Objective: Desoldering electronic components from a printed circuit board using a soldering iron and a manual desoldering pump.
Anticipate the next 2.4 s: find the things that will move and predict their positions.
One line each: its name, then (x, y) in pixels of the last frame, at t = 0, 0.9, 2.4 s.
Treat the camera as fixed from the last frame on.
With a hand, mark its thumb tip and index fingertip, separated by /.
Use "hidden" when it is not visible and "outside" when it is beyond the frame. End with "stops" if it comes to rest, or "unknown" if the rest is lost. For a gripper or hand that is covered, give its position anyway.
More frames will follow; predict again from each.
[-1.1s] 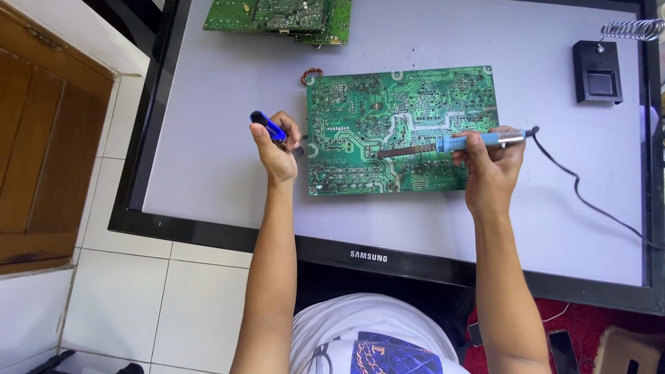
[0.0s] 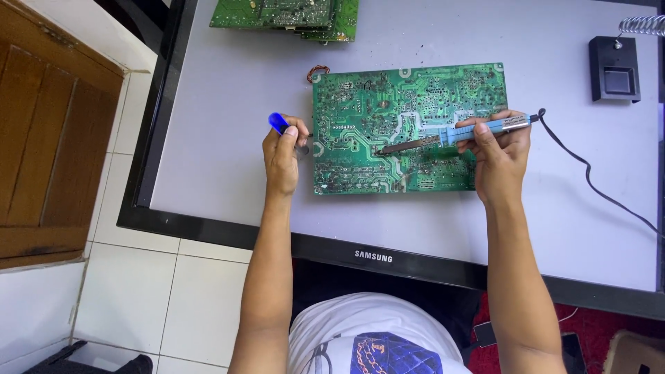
light blue soldering iron: (459, 134) (414, 115) (417, 141)
blue and silver desoldering pump: (286, 131) (280, 139) (265, 127)
left hand: (294, 127)/(307, 135) (285, 137)/(295, 145) (251, 114)/(270, 120)
right hand: (481, 122)/(497, 118) (408, 122)/(404, 119) (409, 145)/(412, 134)

